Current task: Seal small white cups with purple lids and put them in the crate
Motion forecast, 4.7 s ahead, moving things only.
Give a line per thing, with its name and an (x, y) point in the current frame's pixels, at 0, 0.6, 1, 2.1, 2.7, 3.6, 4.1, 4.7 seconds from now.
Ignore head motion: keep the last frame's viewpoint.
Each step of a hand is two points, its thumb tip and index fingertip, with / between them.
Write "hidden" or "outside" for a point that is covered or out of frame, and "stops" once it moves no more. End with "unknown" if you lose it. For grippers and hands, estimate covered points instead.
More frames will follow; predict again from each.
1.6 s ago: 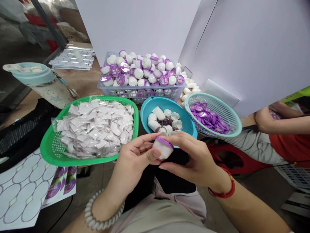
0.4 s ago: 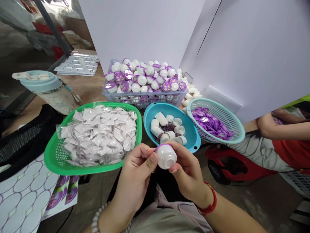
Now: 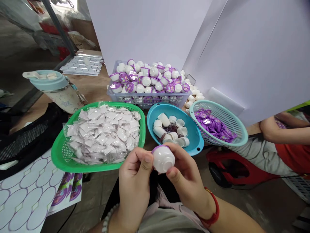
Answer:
white cup with purple lid: (163, 159) (161, 157) (166, 159) (168, 166) (174, 170) (180, 63) hidden hidden
left hand: (150, 151)/(153, 163) (153, 153)/(151, 157) (161, 154)/(155, 158) (176, 175)/(166, 165) (175, 185)/(165, 162) unknown
right hand: (169, 171)/(162, 150) (164, 170)/(158, 146) (168, 175)/(161, 150) (172, 190)/(165, 163) (179, 214)/(171, 160) (178, 59)/(180, 58) (172, 70)/(173, 68) (168, 115)/(162, 110)

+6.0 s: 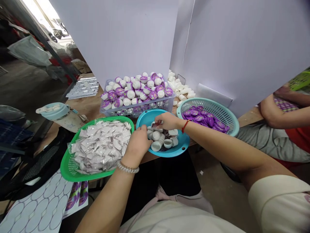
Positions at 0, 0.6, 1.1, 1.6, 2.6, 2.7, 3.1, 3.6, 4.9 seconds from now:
small white cup: hidden (150, 129) (158, 132) (165, 143) (147, 154) (146, 154) (146, 150) (146, 149) (154, 154)
small clear sachet with dark contents: (155, 125) (172, 127) (174, 131) (168, 143) (145, 151) (144, 151) hidden hidden hidden
left hand: (148, 140)/(148, 133) (161, 137)/(158, 137) (167, 137)/(163, 131) (166, 151)/(168, 143) (150, 149)/(143, 147) (150, 151)/(145, 147) (153, 152)/(146, 143) (155, 152)/(150, 140) (150, 150)/(155, 143)
right hand: (158, 128)/(157, 128) (173, 133)/(171, 125) (173, 136)/(173, 124) (171, 140)/(169, 142) (190, 119)/(189, 115) (188, 117)/(188, 111) (188, 114)/(186, 110) (148, 171)/(143, 149) (152, 161)/(153, 147)

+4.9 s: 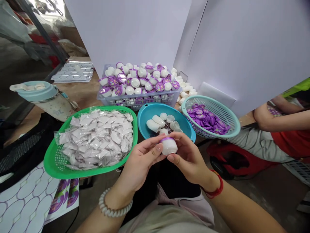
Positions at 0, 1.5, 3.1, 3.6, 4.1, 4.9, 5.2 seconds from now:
small white cup: (169, 147) (142, 89) hidden hidden hidden hidden hidden
purple lid: (167, 139) (145, 84) hidden hidden hidden hidden hidden
left hand: (166, 142)/(167, 136) (33, 140)/(51, 118) unknown
right hand: (166, 155)/(167, 139) (144, 87)/(146, 84) (85, 104)/(85, 101) (156, 138)/(154, 137) (147, 136)/(152, 134) (175, 125)/(176, 126) (186, 124)/(178, 124)

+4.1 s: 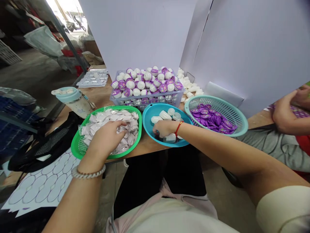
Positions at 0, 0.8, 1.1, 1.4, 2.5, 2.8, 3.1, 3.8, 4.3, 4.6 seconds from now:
stack of white cups: hidden (165, 132) (167, 128) (172, 124) (161, 121) (160, 122) (167, 121) (170, 116) (160, 125) (160, 125)
left hand: (125, 130)/(126, 125) (164, 135)/(158, 138) (166, 130)/(163, 134) (174, 123)/(165, 119) (155, 125)/(160, 120) (159, 125)/(160, 119) (171, 124)/(170, 116) (175, 114)/(172, 114) (157, 126)/(153, 117) (154, 128)/(155, 122)
right hand: (151, 133)/(155, 131) (175, 123)/(177, 123) (186, 122)/(178, 121) (168, 133)/(167, 119) (170, 131)/(167, 125) (166, 124)/(167, 127) (170, 111)/(166, 119) (177, 104)/(172, 115) (175, 114)/(174, 111) (174, 128)/(170, 124)

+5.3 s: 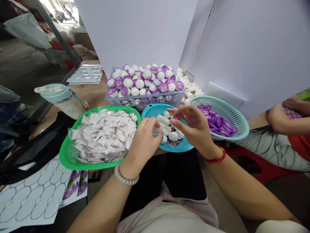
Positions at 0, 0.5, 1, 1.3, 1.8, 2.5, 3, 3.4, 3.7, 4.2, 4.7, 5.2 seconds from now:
small white cup: (157, 128) (109, 144) (91, 153) (111, 153) (143, 159) (148, 168) (148, 171) (148, 165) (151, 160) (150, 159) (148, 148) (145, 147)
small white sachet: hidden hidden (118, 129) (109, 150) (145, 161) (148, 166) (149, 171) (150, 166) (152, 161) hidden hidden hidden
purple lid: hidden hidden hidden hidden hidden hidden hidden (206, 108) (159, 165) (154, 161) (151, 149) (145, 152)
left hand: (160, 132)/(160, 127) (115, 142)/(114, 140) (98, 157)/(95, 155) (117, 159)/(104, 149) (147, 169)/(143, 162) (154, 171)/(146, 171) (153, 177)/(148, 173) (149, 172)/(146, 171) (151, 167)/(149, 166) (155, 164)/(153, 153) (148, 151)/(148, 143) (136, 150)/(139, 143)
right hand: (169, 122)/(172, 117) (128, 131)/(124, 121) (120, 134)/(121, 137) (110, 147)/(111, 144) (182, 127)/(179, 121) (199, 113)/(200, 110) (202, 111)/(204, 108) (204, 109)/(206, 109) (166, 158)/(165, 153) (154, 156)/(154, 153) (152, 146)/(150, 142) (141, 150)/(142, 141)

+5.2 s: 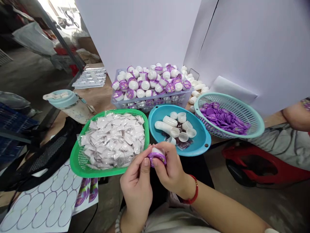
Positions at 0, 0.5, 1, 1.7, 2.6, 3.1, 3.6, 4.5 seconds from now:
small white cup: (156, 153) (134, 150) (94, 161) (173, 108) hidden hidden hidden hidden
purple lid: (157, 159) (134, 156) (93, 170) (174, 114) hidden hidden hidden hidden
small white cup: hidden (171, 142) (171, 142) (171, 142) (171, 142) (171, 142) (172, 142) (113, 148)
left hand: (147, 157)/(150, 149) (126, 155)/(131, 142) (90, 171)/(97, 151) (136, 145)/(131, 124) (109, 140)/(116, 134) (128, 129)/(132, 123) (175, 143)/(170, 140) (114, 151)/(118, 142)
right hand: (153, 157)/(154, 148) (130, 158)/(129, 146) (106, 166)/(92, 148) (171, 112)/(171, 101) unknown

